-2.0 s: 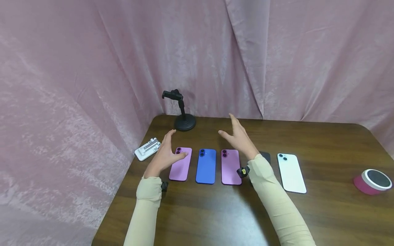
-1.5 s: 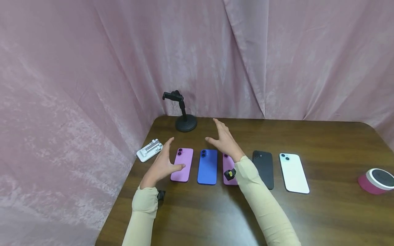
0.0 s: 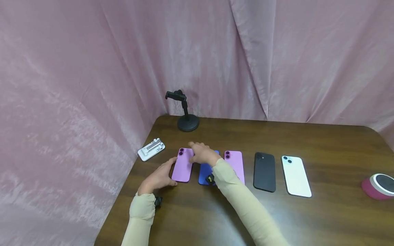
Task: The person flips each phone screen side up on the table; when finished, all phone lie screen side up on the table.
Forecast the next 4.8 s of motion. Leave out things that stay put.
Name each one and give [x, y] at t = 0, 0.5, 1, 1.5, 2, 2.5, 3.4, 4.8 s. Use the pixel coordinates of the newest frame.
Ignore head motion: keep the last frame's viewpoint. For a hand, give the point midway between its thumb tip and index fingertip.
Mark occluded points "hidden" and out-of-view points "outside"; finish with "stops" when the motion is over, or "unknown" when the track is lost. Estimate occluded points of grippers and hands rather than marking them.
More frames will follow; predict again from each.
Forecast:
left hand: [175, 169] [176, 171] [176, 172] [177, 172] [175, 170] [177, 170] [181, 163] [177, 163]

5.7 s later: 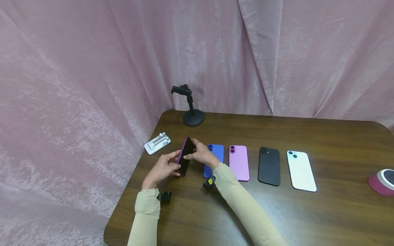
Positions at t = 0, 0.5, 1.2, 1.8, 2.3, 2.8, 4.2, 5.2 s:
left hand: [179, 158] [177, 160] [177, 163] [176, 166] [177, 166] [179, 165] [206, 162] [207, 164]
right hand: [185, 148] [186, 149] [189, 151] [190, 152] [189, 153] [191, 148] [211, 145] [217, 151]

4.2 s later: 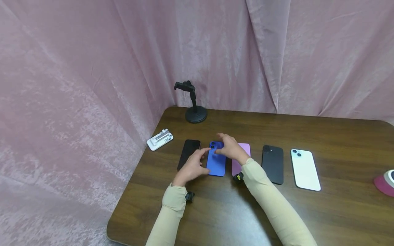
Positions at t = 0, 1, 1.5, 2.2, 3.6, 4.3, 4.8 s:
blue smartphone: [216, 159] [216, 159] [216, 159] [216, 158] [214, 151] [209, 152] [207, 155]
right hand: [214, 142] [220, 148] [218, 148] [218, 147] [214, 140] [209, 143] [208, 149]

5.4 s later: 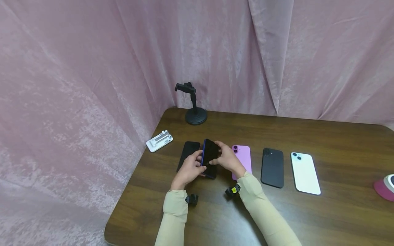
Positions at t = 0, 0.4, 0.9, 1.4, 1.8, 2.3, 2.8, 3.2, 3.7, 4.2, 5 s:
left hand: [203, 159] [204, 161] [204, 164] [203, 164] [203, 164] [203, 164] [205, 164] [210, 160] [222, 158] [234, 161] [234, 168]
right hand: [210, 151] [213, 152] [214, 153] [214, 154] [214, 156] [214, 155] [215, 153] [218, 144] [229, 142] [238, 145] [239, 151]

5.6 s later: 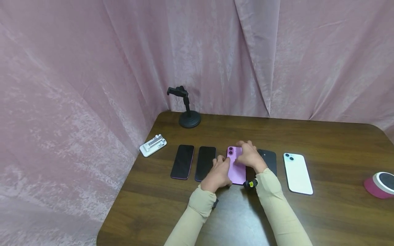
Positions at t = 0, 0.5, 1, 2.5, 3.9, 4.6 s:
left hand: [228, 171] [228, 172] [229, 172] [235, 162] [226, 165] [225, 171]
right hand: [233, 153] [233, 152] [236, 152] [235, 143] [229, 152] [234, 154]

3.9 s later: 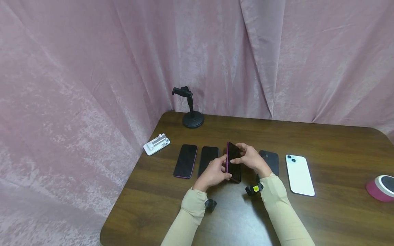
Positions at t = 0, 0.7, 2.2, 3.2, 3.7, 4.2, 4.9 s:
left hand: [228, 165] [227, 171] [227, 168] [242, 161] [257, 167] [263, 166] [264, 173]
right hand: [231, 153] [237, 155] [238, 156] [245, 145] [266, 147] [267, 149] [268, 154]

